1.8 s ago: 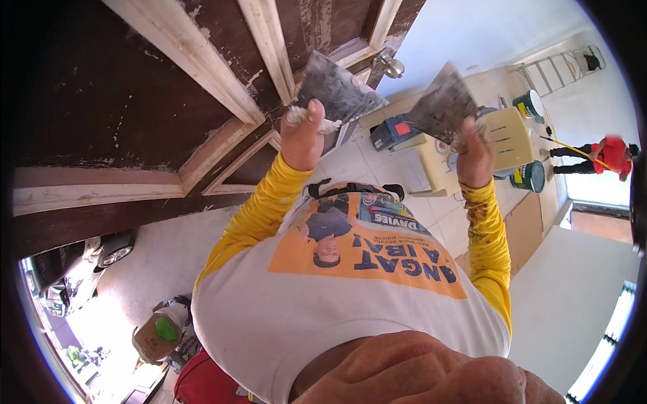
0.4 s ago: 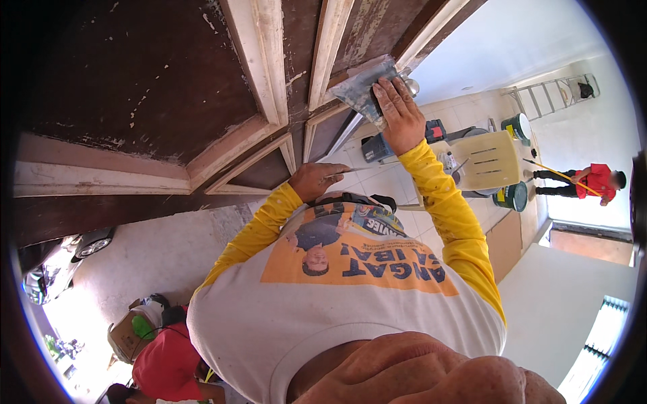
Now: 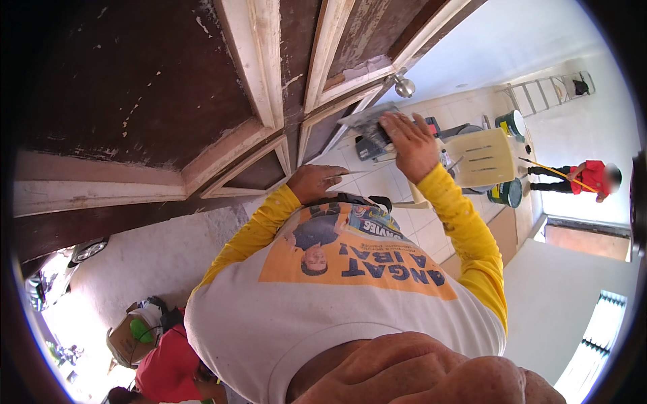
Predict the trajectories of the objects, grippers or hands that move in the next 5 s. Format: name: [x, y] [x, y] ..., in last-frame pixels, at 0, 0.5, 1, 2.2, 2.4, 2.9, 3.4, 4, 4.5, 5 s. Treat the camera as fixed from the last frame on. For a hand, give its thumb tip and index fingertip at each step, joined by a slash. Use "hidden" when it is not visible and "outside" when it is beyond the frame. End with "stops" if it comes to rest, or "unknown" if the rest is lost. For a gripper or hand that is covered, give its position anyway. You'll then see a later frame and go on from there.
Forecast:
wide metal putty scraper with crusted grip: [342, 175] [330, 165] [318, 165] [322, 173] [321, 174] [323, 176] [346, 139] [376, 144] [365, 144] [361, 119]
wide metal putty scraper with black grip: [372, 123] [394, 66] [395, 73] [405, 74] [401, 68] [352, 91] [383, 146] [431, 129] [492, 126] [415, 147]
left hand: [341, 184]/[346, 173] [335, 169]/[341, 159] [323, 172]/[328, 161] [325, 179]/[331, 171] [325, 180]/[332, 171] [327, 183]/[332, 174] [338, 157]/[348, 136] [375, 157]/[377, 134] [356, 167]/[370, 150] [354, 137]/[347, 107]
right hand: [399, 134]/[388, 116] [400, 78]/[400, 64] [407, 88]/[402, 77] [414, 88]/[412, 80] [409, 80]/[410, 71] [363, 107]/[358, 88] [407, 174]/[387, 161] [451, 136]/[435, 127] [490, 141]/[486, 126] [407, 151]/[405, 137]

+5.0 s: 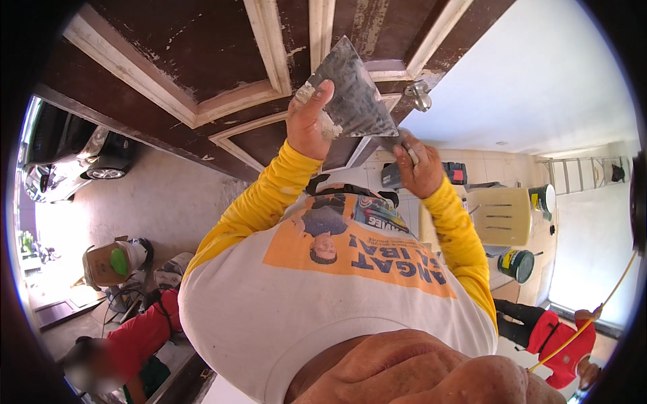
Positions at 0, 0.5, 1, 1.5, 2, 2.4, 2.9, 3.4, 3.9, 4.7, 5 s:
wide metal putty scraper with crusted grip: [349, 96] [355, 104] [337, 102] [352, 112] [365, 99] [395, 141] [363, 92] [361, 88] [334, 83] [274, 108] [276, 106]
wide metal putty scraper with black grip: [404, 144] [404, 104] [380, 147] [426, 119] [417, 155] [423, 115] [479, 121] [407, 141] [401, 128] [386, 82] [394, 92]
left hand: [339, 111]/[337, 81] [354, 106]/[354, 91] [332, 120]/[330, 92] [334, 110]/[342, 96] [347, 117]/[352, 83] [369, 149]/[405, 141] [330, 84]/[339, 64] [336, 102]/[349, 73] [314, 86]/[328, 66] [259, 105]/[261, 92] [262, 102]/[264, 89]
right hand: [395, 147]/[396, 131] [417, 136]/[395, 116] [387, 185]/[379, 172] [421, 150]/[420, 133] [433, 138]/[428, 130] [432, 128]/[426, 117] [453, 136]/[485, 137] [423, 154]/[417, 138] [430, 148]/[400, 131] [389, 111]/[366, 88] [396, 121]/[374, 95]

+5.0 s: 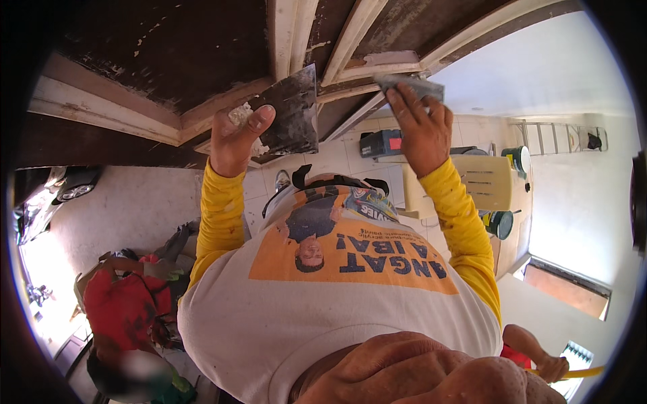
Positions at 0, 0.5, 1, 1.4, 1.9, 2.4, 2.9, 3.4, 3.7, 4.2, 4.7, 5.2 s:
wide metal putty scraper with crusted grip: [289, 113] [299, 119] [301, 121] [321, 130] [316, 130] [356, 131] [394, 119] [394, 131] [341, 133] [327, 138] [325, 132] [327, 131]
wide metal putty scraper with black grip: [410, 88] [403, 69] [441, 74] [415, 68] [373, 63] [424, 127] [449, 149] [435, 128] [397, 73] [394, 106] [406, 68] [450, 90]
left hand: [272, 110]/[268, 91] [286, 110]/[283, 93] [289, 114]/[287, 96] [328, 134]/[332, 121] [320, 136]/[325, 126] [352, 127]/[360, 116] [392, 106]/[399, 98] [380, 124]/[386, 115] [338, 131]/[341, 122] [323, 136]/[325, 126] [321, 128]/[323, 119] [323, 126]/[322, 117]
right hand: [410, 118]/[390, 92] [402, 99]/[381, 73] [427, 95]/[418, 67] [418, 94]/[422, 76] [364, 92]/[372, 81] [423, 165]/[417, 135] [452, 182]/[442, 155] [439, 156]/[425, 129] [398, 107]/[378, 76] [400, 132]/[379, 102] [392, 102]/[373, 73] [436, 122]/[430, 85]

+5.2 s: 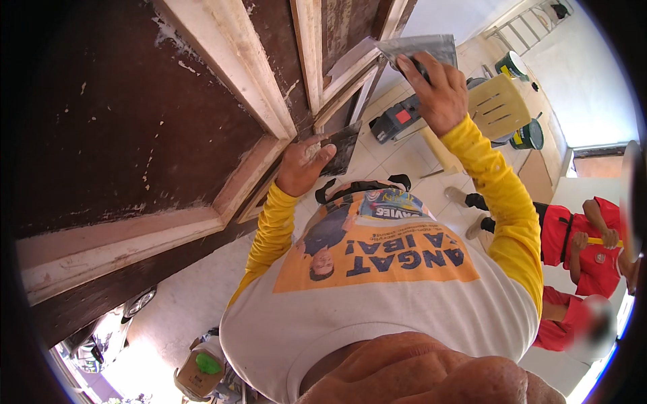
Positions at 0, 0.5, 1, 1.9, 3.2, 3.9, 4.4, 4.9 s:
wide metal putty scraper with crusted grip: [340, 149] [377, 119] [391, 97] [399, 170] [314, 170] [299, 194] [309, 183] [315, 183]
wide metal putty scraper with black grip: [420, 54] [435, 117] [441, 121] [424, 122] [402, 107] [373, 83] [362, 57] [390, 54]
left hand: [334, 148]/[329, 139] [350, 109]/[358, 99] [370, 93]/[373, 78] [385, 195]/[381, 151] [298, 174]/[291, 160] [284, 199]/[280, 186] [296, 187]/[292, 176] [302, 187]/[295, 173]
right hand: [425, 88]/[401, 61] [448, 140]/[441, 118] [456, 150]/[450, 131] [425, 96]/[409, 96] [426, 116]/[401, 115] [391, 105]/[361, 97] [374, 90]/[344, 82] [395, 82]/[373, 64]

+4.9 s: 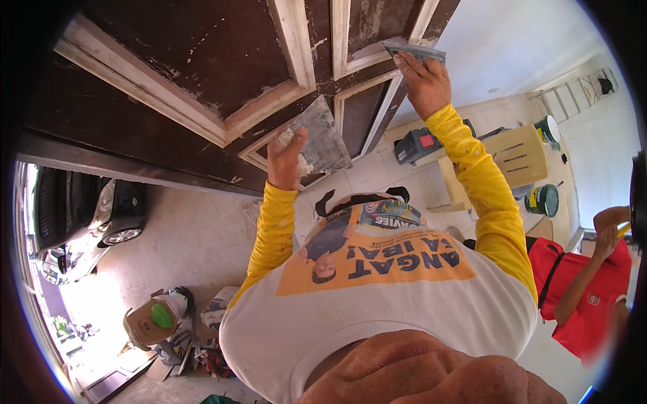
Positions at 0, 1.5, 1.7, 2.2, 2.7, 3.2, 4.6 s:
wide metal putty scraper with crusted grip: [318, 138] [307, 157] [322, 153] [338, 120] [363, 114] [365, 118] [293, 143]
wide metal putty scraper with black grip: [414, 53] [368, 63] [384, 99] [413, 142] [421, 117] [425, 154] [393, 74]
left hand: [306, 139]/[304, 123] [299, 158]/[299, 138] [306, 166]/[311, 141] [325, 123]/[328, 101] [357, 112]/[357, 94] [356, 139]/[365, 102] [281, 134]/[282, 118]
right hand: [414, 77]/[398, 56] [376, 81]/[371, 66] [398, 118]/[383, 94] [432, 171]/[409, 151] [428, 146]/[404, 124] [428, 131]/[424, 120] [395, 97]/[375, 80]

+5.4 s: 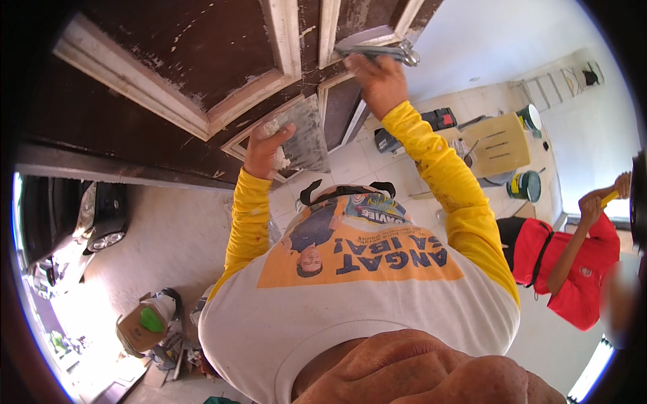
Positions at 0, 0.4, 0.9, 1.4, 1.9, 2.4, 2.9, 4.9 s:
wide metal putty scraper with crusted grip: [300, 138] [294, 147] [352, 147] [422, 154] [417, 134] [390, 157] [417, 158] [434, 147]
wide metal putty scraper with black grip: [372, 52] [409, 199] [445, 214] [471, 164] [457, 210] [422, 246] [449, 227] [451, 174]
left hand: [288, 128]/[291, 113] [284, 139]/[286, 134] [347, 128]/[348, 134] [416, 140]/[423, 142] [414, 122]/[419, 123] [399, 126]/[398, 140] [429, 143]/[425, 145] [446, 136]/[442, 142]
right hand: [368, 84]/[348, 67] [410, 206]/[410, 205] [456, 218]/[451, 224] [466, 177]/[473, 162] [454, 218]/[457, 204] [424, 247]/[424, 248] [451, 227]/[453, 228] [460, 180]/[458, 179]

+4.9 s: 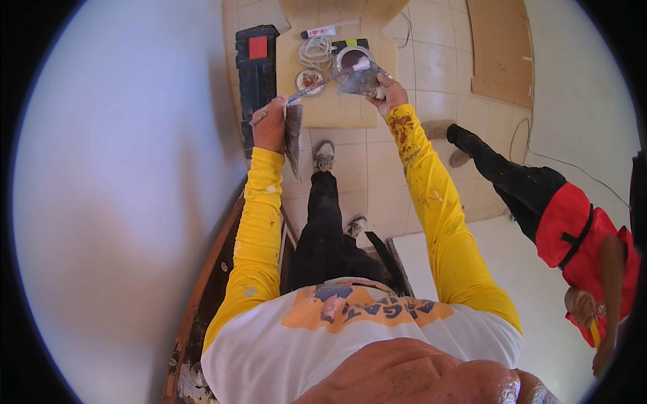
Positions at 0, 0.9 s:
wide metal putty scraper with crusted grip: [292, 136] [329, 90]
wide metal putty scraper with black grip: [362, 82] [384, 76]
left hand: [283, 98]/[293, 101] [340, 69]/[327, 66]
right hand: [380, 76]/[377, 75] [395, 78]/[393, 77]

